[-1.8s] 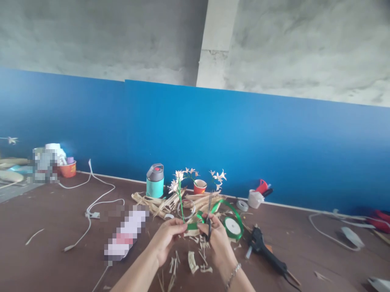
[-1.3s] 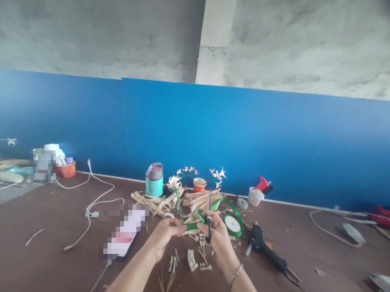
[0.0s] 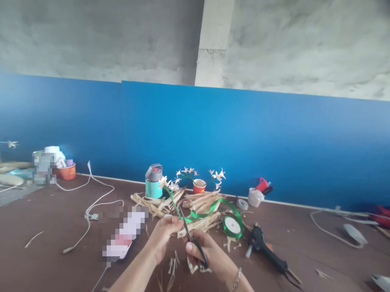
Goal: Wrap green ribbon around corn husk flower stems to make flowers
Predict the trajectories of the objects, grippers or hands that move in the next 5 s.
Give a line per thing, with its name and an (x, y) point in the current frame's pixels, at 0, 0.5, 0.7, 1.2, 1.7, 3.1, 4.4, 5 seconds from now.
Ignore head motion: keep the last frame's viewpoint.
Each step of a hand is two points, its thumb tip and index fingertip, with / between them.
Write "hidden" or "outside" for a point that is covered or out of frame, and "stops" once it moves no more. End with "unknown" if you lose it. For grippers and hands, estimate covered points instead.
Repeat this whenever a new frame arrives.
black-handled scissors: (190, 238) (188, 237) (188, 237) (188, 238) (187, 239) (188, 240) (190, 244) (201, 241)
right hand: (188, 245)/(186, 246) (183, 242)/(184, 246) (182, 242)/(185, 247) (181, 244)/(184, 246) (180, 245)/(184, 247) (179, 245)/(184, 249) (179, 245)/(186, 248) (203, 249)/(206, 239)

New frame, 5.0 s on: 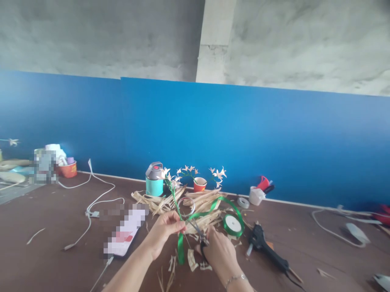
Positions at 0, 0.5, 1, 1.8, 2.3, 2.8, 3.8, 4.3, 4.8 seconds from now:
black-handled scissors: (202, 239) (198, 250) (200, 255) stops
corn husk flower with green stem: (174, 197) (181, 201) (196, 211) (214, 212) (206, 209) (213, 209) (216, 216) (210, 214) (205, 214)
left hand: (187, 223)/(178, 225) (193, 233)/(183, 234) (198, 259)/(190, 254) (186, 237)/(191, 242) (198, 239)/(191, 243) (203, 241)/(195, 235) (192, 230)/(190, 238) (194, 230)/(193, 239) (193, 242)/(192, 247)
right hand: (203, 247)/(207, 237) (202, 250)/(205, 249) (199, 221)/(196, 233) (210, 214)/(212, 227) (197, 222)/(201, 235) (199, 218)/(203, 233) (200, 216)/(202, 230) (198, 221)/(202, 237) (193, 235)/(200, 248)

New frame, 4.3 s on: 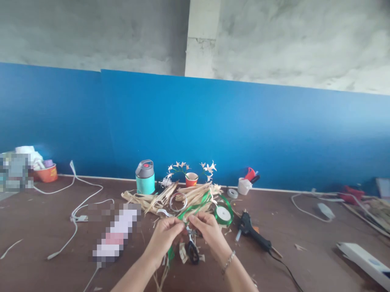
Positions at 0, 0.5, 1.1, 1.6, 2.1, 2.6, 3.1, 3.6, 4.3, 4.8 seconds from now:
corn husk flower with green stem: (201, 207) (196, 208) (199, 207) (200, 207) (204, 205) (202, 205) (202, 204) (200, 203) (194, 202) (193, 202)
black hot glue gun: (251, 231) (251, 231) (251, 231) (251, 231) (251, 231) (251, 231) (251, 231) (251, 231) (246, 226) (247, 218)
left hand: (185, 224)/(185, 232) (186, 235)/(185, 240) (188, 227)/(184, 233) (187, 231)/(184, 232) (186, 228)/(184, 230) (186, 226)/(182, 229) (187, 225)/(178, 230) (187, 226)/(179, 231) (181, 219)/(176, 226) (182, 220)/(176, 226)
right hand: (189, 215)/(194, 229) (185, 228)/(192, 240) (188, 225)/(198, 233) (187, 222)/(196, 233) (186, 222)/(188, 231) (185, 220)/(188, 229) (185, 219)/(190, 228) (185, 222)/(183, 223) (251, 236)/(249, 229) (243, 221)/(244, 220)

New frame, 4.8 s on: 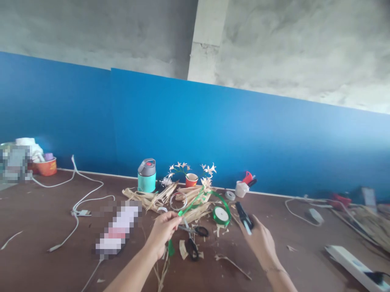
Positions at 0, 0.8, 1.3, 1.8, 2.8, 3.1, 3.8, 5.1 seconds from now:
corn husk flower with green stem: (195, 201) (189, 188) (189, 190) (195, 197) (195, 197) (195, 197) (195, 197) (190, 192)
black hot glue gun: (244, 218) (205, 219) hidden hidden (199, 226) (199, 226) (198, 228) (207, 225)
left hand: (184, 218)/(178, 223) (182, 212)/(177, 214) (180, 212)/(177, 219) (180, 215)/(179, 223) (179, 217)/(181, 224) (179, 216)/(180, 224) (178, 217)/(180, 223) (177, 212)/(176, 221)
right hand: (240, 221)/(241, 221) (195, 223)/(195, 227) unknown

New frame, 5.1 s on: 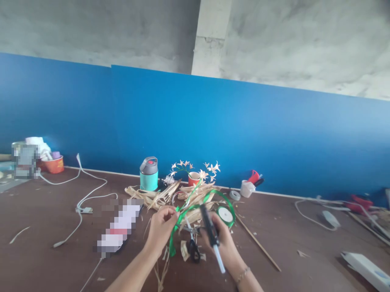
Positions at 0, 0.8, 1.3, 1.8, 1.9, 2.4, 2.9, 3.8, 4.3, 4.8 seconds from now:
corn husk flower with green stem: (193, 192) (200, 193) (209, 200) (211, 205) (211, 208) (213, 209) stops
black hot glue gun: (210, 227) (246, 226) (256, 240) stops
left hand: (178, 212)/(177, 222) (185, 215)/(181, 223) (189, 225)/(182, 229) (187, 217)/(186, 226) (185, 216)/(187, 225) (185, 218)/(185, 228) (186, 222)/(189, 227) (186, 224)/(189, 228) (184, 223)/(188, 222) (183, 223)/(188, 228)
right hand: (206, 232)/(207, 228) (239, 228)/(236, 225) (197, 214)/(200, 223) (195, 216)/(197, 225) (194, 216)/(197, 226) (194, 217)/(201, 229) stops

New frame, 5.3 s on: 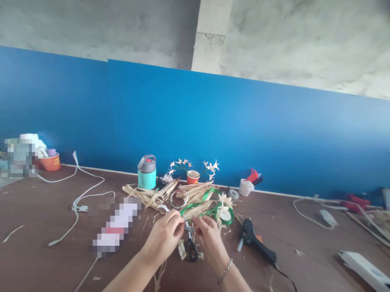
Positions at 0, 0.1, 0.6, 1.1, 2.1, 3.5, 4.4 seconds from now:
corn husk flower with green stem: (210, 209) (210, 210) (202, 198) (201, 196) (204, 200) (211, 194) (210, 202)
left hand: (180, 222)/(185, 226) (180, 222)/(185, 226) (185, 221)/(185, 227) (188, 219)/(182, 228) (190, 222)/(183, 228) (193, 223)/(186, 235) (194, 222)/(190, 235)
right hand: (194, 215)/(200, 228) (194, 214)/(199, 228) (189, 219)/(187, 217) (188, 221)/(188, 224) (190, 219)/(193, 226) stops

